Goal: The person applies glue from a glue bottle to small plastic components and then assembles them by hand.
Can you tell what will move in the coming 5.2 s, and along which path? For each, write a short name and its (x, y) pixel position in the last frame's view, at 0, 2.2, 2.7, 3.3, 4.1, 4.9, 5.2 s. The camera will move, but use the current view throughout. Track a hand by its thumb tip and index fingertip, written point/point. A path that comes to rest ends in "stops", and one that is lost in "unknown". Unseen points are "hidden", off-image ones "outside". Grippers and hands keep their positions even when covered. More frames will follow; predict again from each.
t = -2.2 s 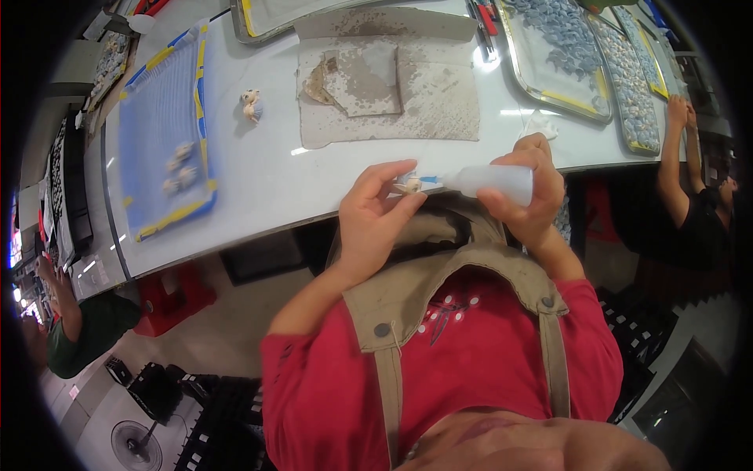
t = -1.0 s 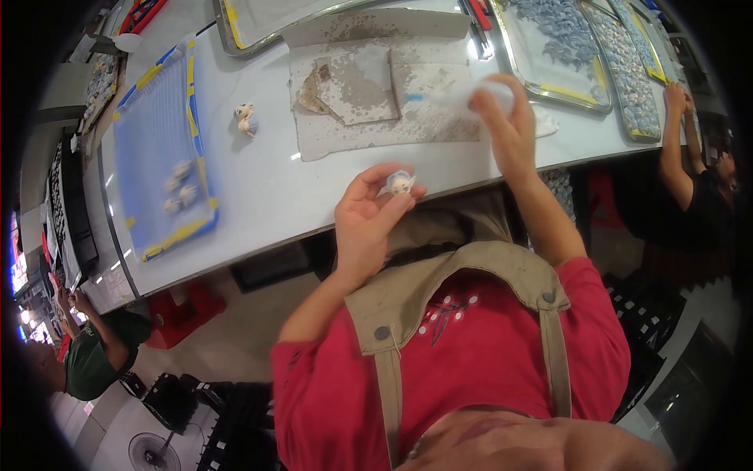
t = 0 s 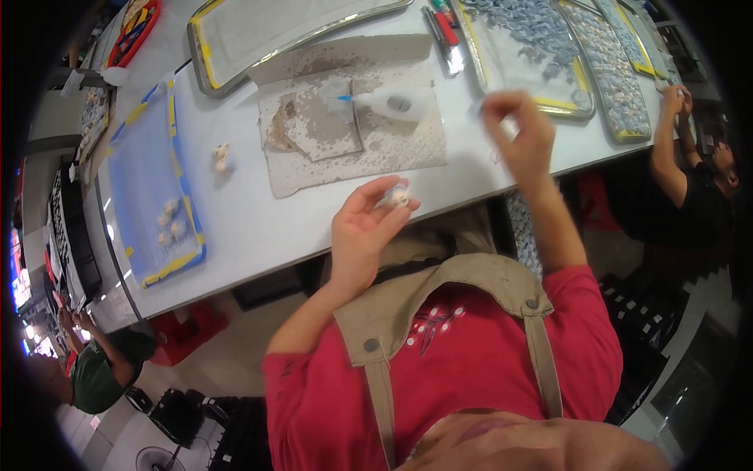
translucent glue bottle with blue nozzle: (394, 104) (394, 104) (403, 110) (469, 205) (448, 213) (408, 114) (401, 118)
small cream and blue doll head: (398, 197) hidden (150, 233) stops
small cream and blue doll head: (222, 165) (222, 165) (246, 168) (373, 206) (366, 219) (362, 222) (375, 209)
left hand: (404, 212)/(396, 180) (162, 227)/(150, 218) (261, 170)/(257, 155) (384, 217)/(374, 188) (377, 226)/(366, 199) (361, 232)/(359, 199) (372, 224)/(372, 191)
right hand: (490, 111)/(492, 102) (406, 102)/(410, 74) (413, 124)/(419, 99) (459, 212)/(482, 182) (435, 217)/(462, 191) (423, 112)/(432, 105) (528, 50)/(531, 45)

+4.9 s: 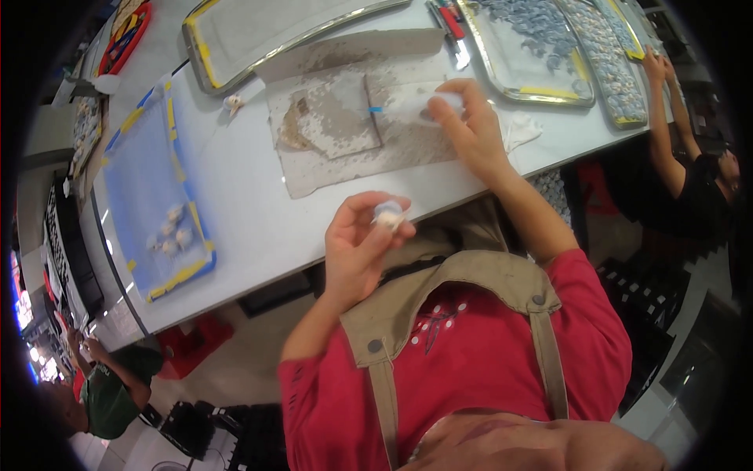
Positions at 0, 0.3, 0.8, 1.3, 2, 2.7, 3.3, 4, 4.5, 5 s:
translucent glue bottle with blue nozzle: (424, 107) (417, 112) (417, 112) (417, 112) (417, 112) (417, 112) (417, 112) (484, 183) (466, 207) (472, 202)
small cream and blue doll head: (389, 217) (401, 204) (426, 180) (416, 189) (442, 208) (402, 231) (139, 221) stops
small cream and blue doll head: (233, 104) (233, 104) (233, 104) (233, 104) (233, 104) (233, 104) (233, 104) (386, 196) (387, 213) (390, 210)
small light blue plastic hair piece: hidden (537, 45) (433, 163) (417, 185) (442, 207) (404, 228) hidden hidden hidden hidden
left hand: (386, 227)/(380, 194) (397, 219)/(393, 185) (431, 194)/(420, 161) (421, 201)/(413, 165) (439, 223)/(436, 187) (396, 237)/(392, 209) (223, 112)/(204, 111) (398, 210)/(381, 178) (404, 226)/(388, 195) (400, 223)/(385, 193)
right hand: (438, 105)/(444, 98) (530, 43)/(532, 38) (450, 162)/(441, 145) (440, 199)/(438, 186) (451, 216)/(436, 168) (414, 241)/(390, 204) (430, 125)/(441, 95) (474, 189)/(491, 155) (454, 212)/(478, 184) (460, 206)/(483, 180)

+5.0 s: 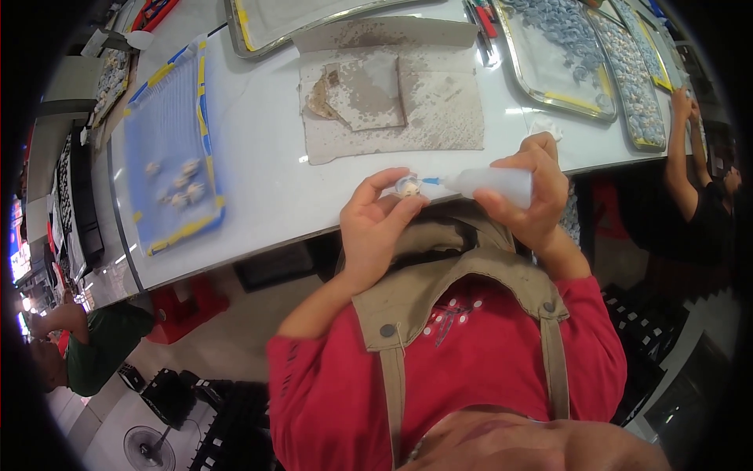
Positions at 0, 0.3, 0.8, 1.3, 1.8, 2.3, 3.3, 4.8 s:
translucent glue bottle with blue nozzle: (489, 185) (491, 146) (444, 94) stops
small cream and blue doll head: (407, 186) (401, 183) (389, 173) (438, 178) (436, 180) (438, 180) (441, 181) (446, 204)
small light blue plastic hair piece: hidden hidden hidden (548, 40) (528, 65) (506, 93) (440, 180) (443, 202)
left hand: (415, 201)/(403, 170) (406, 195)/(398, 168) (369, 189)/(389, 156) (429, 187)/(435, 162) (435, 193)/(436, 163) (441, 189)/(440, 160) (442, 199)/(437, 164) (439, 219)/(445, 191)
right hand: (477, 190)/(502, 167) (476, 150)/(495, 129) (537, 47)/(539, 44) (547, 45)/(558, 43) (530, 70)/(532, 57) (465, 192)/(438, 179) (462, 192)/(467, 182) (450, 219)/(433, 189)

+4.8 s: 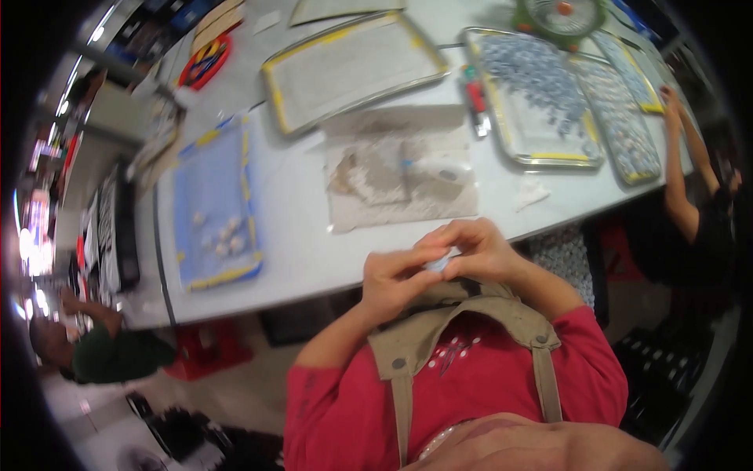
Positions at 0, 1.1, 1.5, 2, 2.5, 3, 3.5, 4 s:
small cream and blue doll head: (438, 261) hidden hidden (329, 225) (354, 225) (354, 232) (216, 221) hidden
small light blue plastic hair piece: (438, 260) hidden hidden (329, 224) (356, 222) (355, 229) hidden hidden
left hand: (435, 275)/(440, 252) (210, 230)/(199, 226) (210, 238)/(183, 220) (312, 243)/(251, 226) (332, 244)/(290, 210) (342, 233)/(337, 224) (222, 212)/(220, 206) (238, 229)/(233, 224)
right hand: (443, 274)/(429, 250) (469, 193)/(464, 187) (475, 189)/(468, 185) (355, 236)/(359, 205) (358, 235)/(353, 211) (361, 244)/(349, 221) (385, 222)/(377, 212) (698, 149)/(699, 121)

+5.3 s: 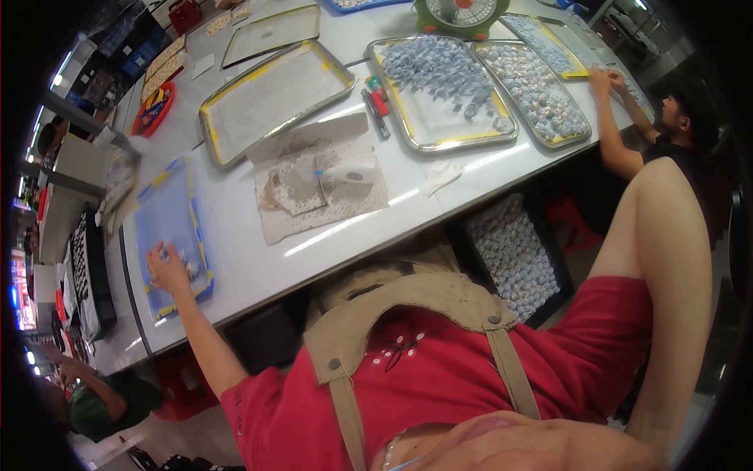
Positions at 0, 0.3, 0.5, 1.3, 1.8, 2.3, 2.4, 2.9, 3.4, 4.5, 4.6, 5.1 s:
left hand: (170, 244)/(160, 243) (170, 241)/(159, 234) (187, 234)/(181, 222) (216, 239)/(215, 220) (215, 244)/(213, 226) (221, 243)/(218, 224) (221, 242)/(218, 224) (226, 239)/(223, 220) (205, 135)/(204, 120) (261, 58)/(260, 50) (260, 60)/(258, 52) (229, 74)/(229, 67)
right hand: (594, 71)/(593, 60) (655, 420)/(671, 422) (670, 327)/(665, 294) (648, 172)/(621, 149) (634, 141)/(607, 117) (624, 104)/(596, 93) (624, 105)/(595, 92) (618, 90)/(591, 84) (603, 74)/(577, 75) (532, 31)/(519, 41) (528, 31)/(516, 41) (562, 46)/(548, 53)

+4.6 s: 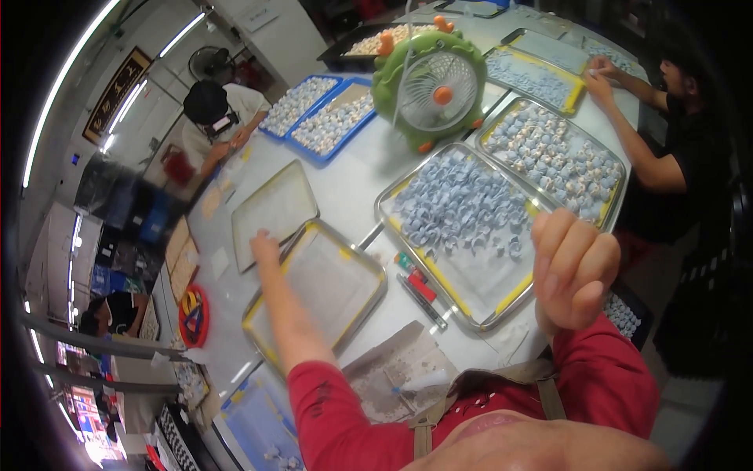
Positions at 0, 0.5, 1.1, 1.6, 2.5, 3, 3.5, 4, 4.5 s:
translucent glue bottle with blue nozzle: (424, 382) (424, 382) (424, 382) (424, 382) (478, 429) (465, 442) (467, 435) (468, 428) (415, 377)
small cream and blue doll head: hidden hidden (328, 421) (348, 425) (439, 430) (439, 434) (438, 433) (438, 431) (431, 429)
left hand: (271, 239)/(265, 230) (252, 289)/(247, 279) (332, 417)/(321, 411) (341, 431)/(336, 420) (447, 437)/(435, 419) (448, 440)/(436, 424) (442, 439)/(432, 424) (442, 436)/(433, 422) (434, 435)/(426, 420)
right hand: (599, 307)/(578, 288) (639, 308)/(618, 293) (580, 388)/(571, 362) (442, 381)/(437, 353) (482, 424)/(484, 402) (465, 439)/(473, 424) (467, 433)/(474, 417) (465, 426)/(471, 411) (435, 347)/(437, 337)

